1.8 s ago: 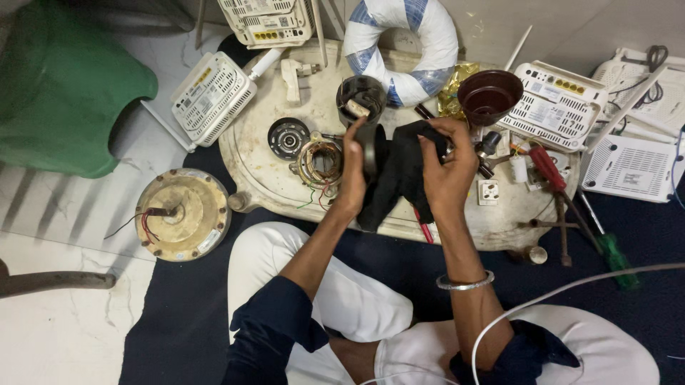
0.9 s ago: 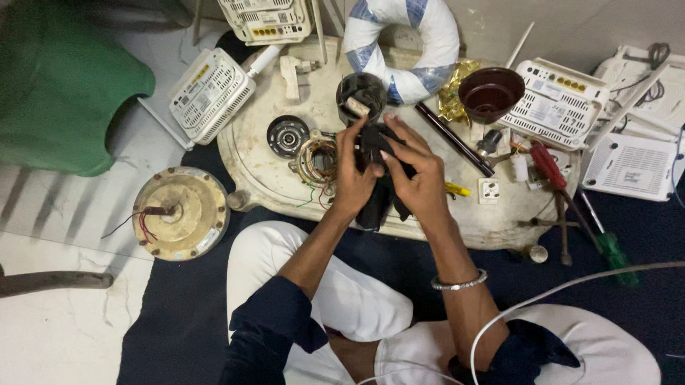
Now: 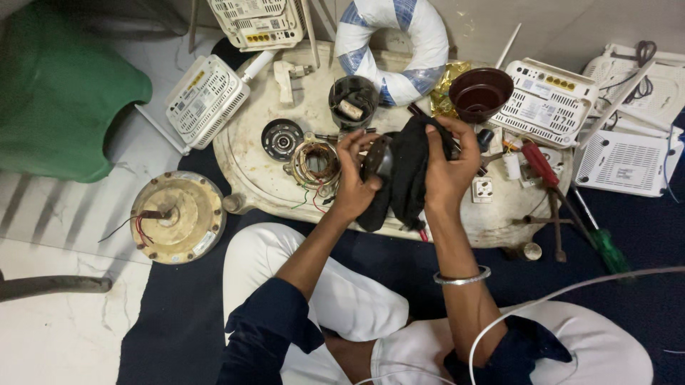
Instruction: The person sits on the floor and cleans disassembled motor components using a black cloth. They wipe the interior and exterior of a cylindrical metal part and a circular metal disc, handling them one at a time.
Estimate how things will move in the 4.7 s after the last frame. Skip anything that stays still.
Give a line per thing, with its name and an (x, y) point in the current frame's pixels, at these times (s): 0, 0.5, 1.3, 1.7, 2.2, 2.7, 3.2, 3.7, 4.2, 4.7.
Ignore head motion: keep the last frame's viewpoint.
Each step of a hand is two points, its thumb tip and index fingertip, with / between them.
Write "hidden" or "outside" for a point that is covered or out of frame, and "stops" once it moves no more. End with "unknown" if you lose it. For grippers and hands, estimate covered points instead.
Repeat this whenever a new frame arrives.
round metal motor cover: (376, 158) (356, 153) (398, 175) (388, 165) (400, 180) (391, 167) (392, 152) (395, 157) (392, 161) (386, 169)
black cloth: (408, 171) (377, 171) (417, 183) (395, 193) (410, 193) (423, 195) (405, 193) (407, 191) (417, 177) (396, 180)
left hand: (378, 186)/(358, 131) (379, 166)/(343, 125) (411, 214)/(387, 155) (403, 192)/(371, 142) (412, 220)/(392, 161) (384, 191)/(364, 136) (396, 171)/(367, 121) (409, 187)/(387, 129) (402, 190)/(380, 129) (396, 196)/(388, 152)
right hand: (430, 130)/(438, 123) (375, 163)/(378, 129) (425, 139)/(424, 130) (401, 138)/(393, 128) (424, 140)/(420, 145) (440, 136)/(423, 144) (427, 130)/(410, 126) (433, 131)/(413, 127) (444, 131)/(416, 129) (393, 148)/(392, 124)

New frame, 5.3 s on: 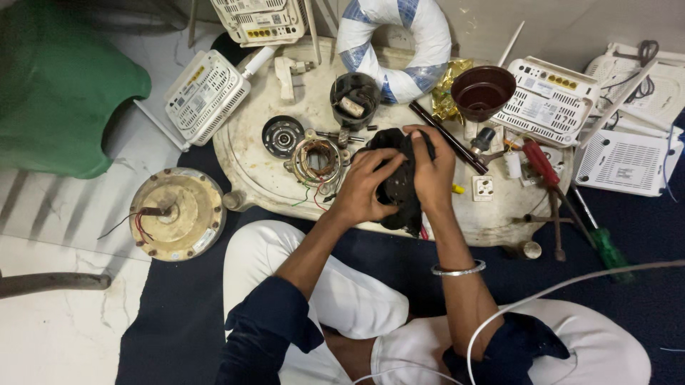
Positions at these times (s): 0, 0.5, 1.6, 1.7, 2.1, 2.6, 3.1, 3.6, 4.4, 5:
round metal motor cover: (396, 176) (400, 163) (393, 159) (393, 155) (386, 162) (389, 169) (394, 158) (391, 160) (388, 154) (374, 149)
black cloth: (400, 184) (432, 170) (411, 171) (412, 170) (398, 165) (396, 177) (407, 175) (399, 173) (422, 173) (401, 166)
left hand: (396, 207)/(403, 156) (401, 191)/(400, 135) (403, 191)/(389, 128) (404, 189)/(387, 126) (391, 183)/(385, 133) (388, 192)/(394, 146) (395, 185)/(390, 122) (388, 190)/(391, 133) (400, 182)/(376, 115) (391, 173)/(354, 110)
right hand: (416, 133)/(407, 129) (480, 125)/(453, 124) (417, 153)/(404, 127) (424, 150)/(406, 122) (395, 155)/(396, 126) (408, 150)/(396, 124) (420, 150)/(404, 130) (398, 161)/(395, 124) (455, 125)/(473, 129) (397, 144)/(399, 127)

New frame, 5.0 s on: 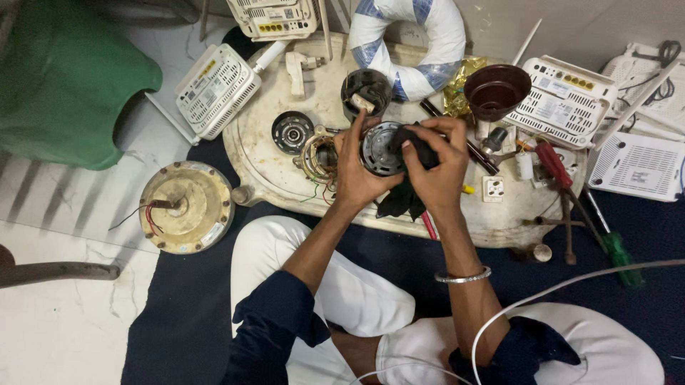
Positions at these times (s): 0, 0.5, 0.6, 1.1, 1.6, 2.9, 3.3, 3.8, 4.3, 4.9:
round metal motor cover: (383, 149) (385, 159) (382, 159) (381, 152) (384, 157) (392, 166) (385, 157) (381, 157) (391, 169) (380, 155)
black cloth: (410, 166) (400, 187) (398, 181) (400, 165) (406, 165) (410, 169) (406, 172) (408, 158) (408, 185) (406, 183)
left hand: (399, 174)/(364, 109) (406, 181)/(382, 130) (407, 179)/(379, 128) (399, 176)/(373, 126) (407, 178)/(379, 129) (417, 188)/(394, 137) (411, 174)/(378, 129) (403, 177)/(375, 132) (416, 191)/(392, 140) (401, 170)/(368, 130)
right hand: (406, 144)/(409, 128) (394, 148)/(394, 131) (383, 159)/(386, 137) (388, 168)/(372, 160) (390, 163)/(377, 153) (409, 147)/(402, 135) (398, 151)/(399, 128) (392, 174)/(373, 165) (408, 154)/(397, 141) (394, 172)/(386, 158)

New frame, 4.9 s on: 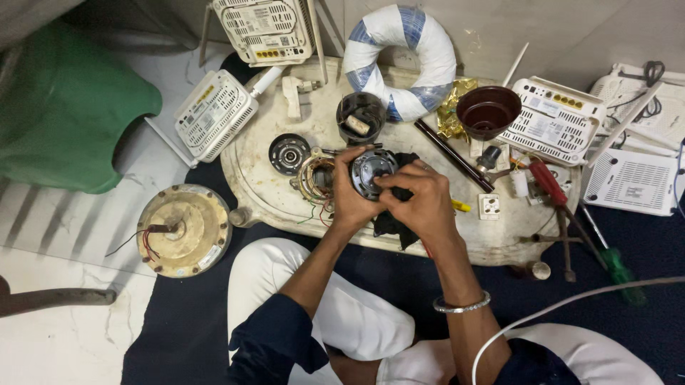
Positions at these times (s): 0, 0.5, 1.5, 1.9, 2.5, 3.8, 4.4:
black cloth: (399, 201) (397, 205) (398, 202) (397, 200) (382, 195) (385, 197) (392, 203)
right hand: (387, 191)/(379, 177) (385, 197)/(380, 189) (402, 175)/(386, 157) (388, 190)/(387, 173) (374, 210)/(366, 199) (390, 184)/(367, 167) (392, 185)/(386, 180)

